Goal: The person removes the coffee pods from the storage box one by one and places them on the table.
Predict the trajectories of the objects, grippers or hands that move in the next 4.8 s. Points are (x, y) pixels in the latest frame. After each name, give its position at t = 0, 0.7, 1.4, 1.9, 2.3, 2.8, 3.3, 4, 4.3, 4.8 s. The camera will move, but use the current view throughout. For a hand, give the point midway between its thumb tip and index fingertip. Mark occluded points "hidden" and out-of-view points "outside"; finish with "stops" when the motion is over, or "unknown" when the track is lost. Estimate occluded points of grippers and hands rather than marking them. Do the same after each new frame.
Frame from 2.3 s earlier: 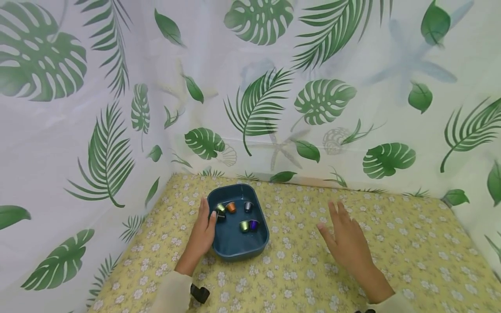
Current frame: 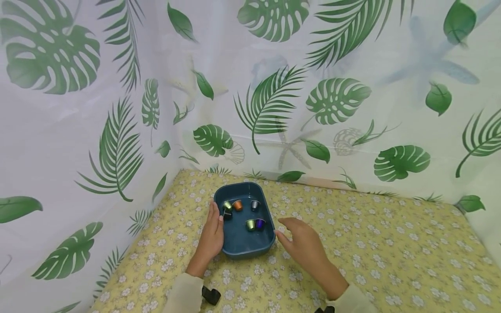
right hand: (282, 220) (267, 219) (258, 221) (256, 222) (255, 221) (253, 221) (253, 225) stops

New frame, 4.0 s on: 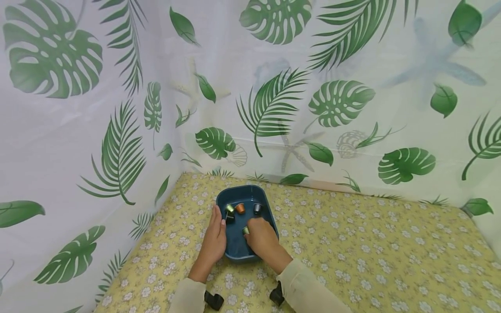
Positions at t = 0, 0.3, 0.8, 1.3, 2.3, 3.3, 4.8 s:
light green metallic coffee pod: (247, 230) (246, 231) (245, 232) (244, 233) (246, 231) (256, 231) (287, 224)
right hand: (254, 229) (253, 229) (253, 229) (253, 228) (253, 223) (262, 224) (291, 217)

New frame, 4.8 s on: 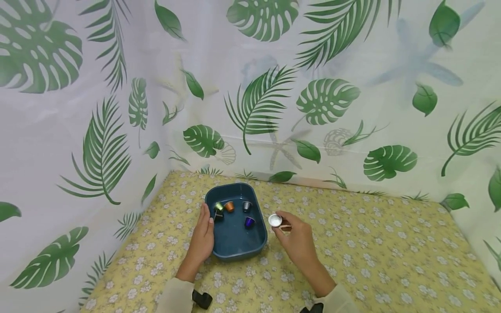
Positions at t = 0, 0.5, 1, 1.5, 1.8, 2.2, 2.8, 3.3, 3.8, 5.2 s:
light green metallic coffee pod: (276, 221) (283, 219) (286, 219) stops
right hand: (280, 215) (286, 214) (290, 213) (291, 211) (291, 212) (291, 211) (291, 211) (291, 213) (292, 213) (303, 216)

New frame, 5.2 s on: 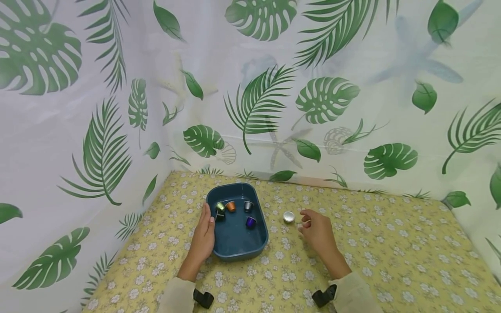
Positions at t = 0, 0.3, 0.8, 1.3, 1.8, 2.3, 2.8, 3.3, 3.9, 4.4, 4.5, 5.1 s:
right hand: (303, 215) (304, 215) (297, 212) (288, 212) (280, 209) (271, 207) (260, 210) (255, 212) (251, 216) stops

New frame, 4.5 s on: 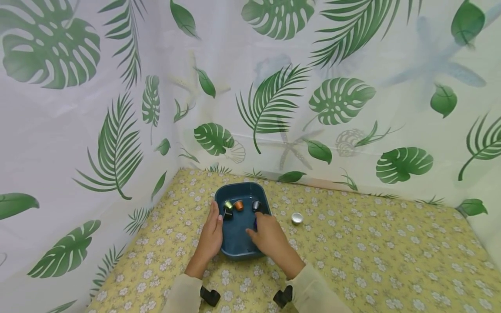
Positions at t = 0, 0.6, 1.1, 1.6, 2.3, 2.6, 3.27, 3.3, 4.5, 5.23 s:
purple metallic coffee pod: (256, 223) hidden hidden hidden (249, 226) (249, 228) (247, 230) (247, 230) (251, 229) (254, 230)

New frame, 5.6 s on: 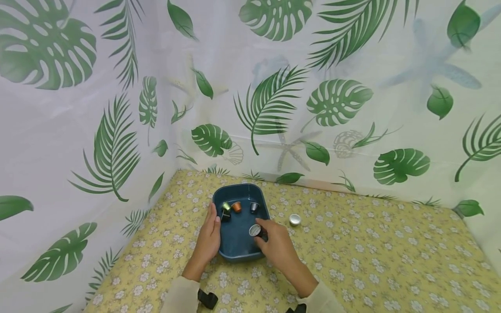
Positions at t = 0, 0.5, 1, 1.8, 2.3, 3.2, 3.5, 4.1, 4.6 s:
purple metallic coffee pod: (256, 230) (265, 231) (273, 231) (291, 233) (300, 229) (311, 225) stops
right hand: (262, 223) (269, 224) (277, 224) (294, 226) (303, 223) (311, 219) stops

